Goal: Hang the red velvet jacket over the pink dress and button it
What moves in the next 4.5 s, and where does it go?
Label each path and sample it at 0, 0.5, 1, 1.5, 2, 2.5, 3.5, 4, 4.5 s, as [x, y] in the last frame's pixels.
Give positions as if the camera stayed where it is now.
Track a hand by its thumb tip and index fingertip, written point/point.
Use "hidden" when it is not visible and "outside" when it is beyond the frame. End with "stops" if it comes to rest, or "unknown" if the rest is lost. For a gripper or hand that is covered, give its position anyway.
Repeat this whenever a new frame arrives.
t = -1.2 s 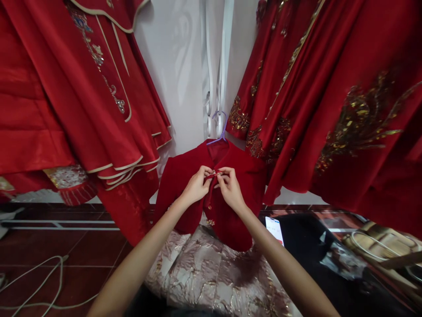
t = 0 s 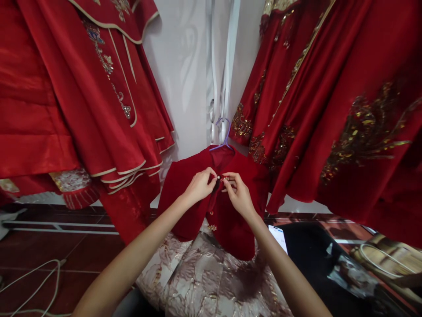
red velvet jacket: [216, 199] [217, 199] [217, 200] [218, 200] [217, 199] [218, 194] [215, 195] [215, 190] [216, 189]
left hand: [217, 179]/[217, 179] [215, 180]/[216, 179] [221, 183]/[219, 181] [222, 183]/[222, 183] [218, 187]/[222, 183] [209, 196]/[215, 185] [192, 202]/[187, 196] [195, 201]/[194, 194] [198, 198]/[196, 192]
right hand: [225, 181]/[224, 176] [223, 181]/[223, 177] [224, 180]/[222, 178] [225, 181]/[227, 175] [225, 185]/[231, 177] [218, 211]/[222, 205] [231, 217]/[228, 203] [201, 198]/[197, 189] [200, 194]/[199, 192]

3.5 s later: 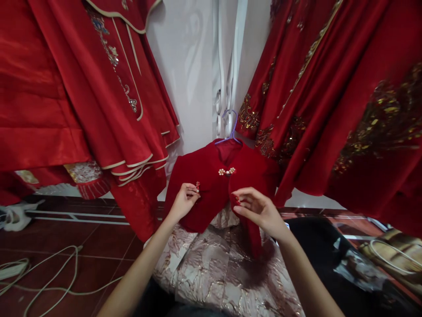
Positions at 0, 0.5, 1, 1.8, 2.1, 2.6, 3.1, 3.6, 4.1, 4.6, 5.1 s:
left hand: [198, 194]/[194, 188] [201, 193]/[200, 187] [204, 190]/[202, 184] [195, 198]/[196, 194] [188, 207]/[191, 203] [202, 231]/[209, 224] [197, 216]/[194, 207] [203, 218]/[203, 212] [208, 216]/[207, 214] [206, 216]/[208, 214] [196, 205]/[201, 204]
right hand: [238, 208]/[235, 194] [207, 190]/[203, 181] [206, 186]/[204, 184] [222, 199]/[218, 199] [224, 209]/[223, 207] [216, 218]/[217, 214] [230, 206]/[229, 203] [211, 216]/[209, 212] [210, 214]/[211, 209] [211, 212]/[212, 210] [226, 206]/[229, 201]

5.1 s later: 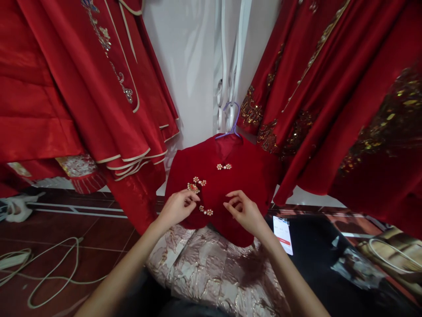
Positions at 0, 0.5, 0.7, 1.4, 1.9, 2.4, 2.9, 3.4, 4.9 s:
red velvet jacket: [221, 183] [221, 182] [222, 181] [222, 182] [222, 183] [222, 185] [223, 185] [224, 185] [229, 191]
left hand: [193, 202]/[199, 201] [206, 213]/[204, 212] [206, 212]/[204, 212] [205, 213]/[205, 212] [206, 214]/[205, 214] [201, 188]/[203, 189] [201, 183]/[202, 184] [208, 182]/[210, 183] [225, 166]/[225, 171]
right hand: [225, 204]/[228, 198] [213, 220]/[213, 212] [212, 218]/[212, 212] [211, 216]/[212, 213] [210, 215]/[212, 214] [223, 219]/[225, 218] [219, 218]/[221, 218] [224, 223]/[228, 221] [236, 227]/[233, 225]

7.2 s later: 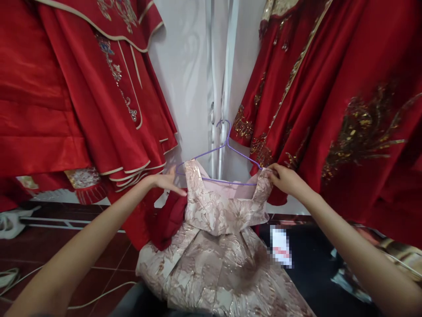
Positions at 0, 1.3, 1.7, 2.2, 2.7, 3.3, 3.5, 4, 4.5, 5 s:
pink brocade dress: [221, 247] [221, 258] [226, 262] [221, 263] [219, 262] [218, 256] [218, 249] [214, 247] [216, 245] [218, 245]
right hand: [268, 173]/[266, 170] [280, 203]/[275, 201] [270, 197]/[265, 194] unknown

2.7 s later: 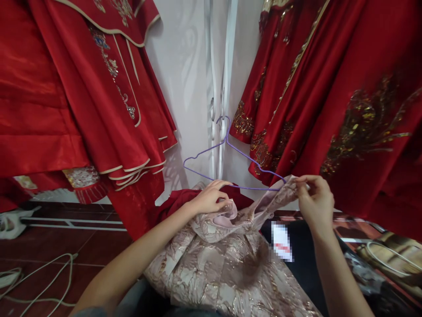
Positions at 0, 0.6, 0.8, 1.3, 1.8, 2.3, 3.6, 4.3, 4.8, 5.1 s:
red velvet jacket: [177, 203] [177, 203] [177, 203] [177, 203] [177, 203] [177, 203] [190, 165] [194, 163] [194, 162] [196, 159]
pink brocade dress: [221, 257] [220, 252] [220, 244] [216, 243] [217, 241] [219, 241] [216, 239] stops
left hand: [232, 202]/[230, 204] [225, 182]/[229, 184] [192, 166]/[191, 169] [169, 172]/[169, 173] [184, 159]/[183, 161] [175, 182]/[175, 182] [194, 146]/[194, 147] [194, 149]/[194, 146] [196, 149]/[197, 152] [194, 143]/[196, 143]
right hand: [299, 180]/[297, 180] [258, 164]/[257, 164] [261, 162]/[260, 164] [260, 162]/[260, 163] [261, 161]/[261, 163] [260, 162]/[259, 166] [234, 179]/[229, 177] unknown

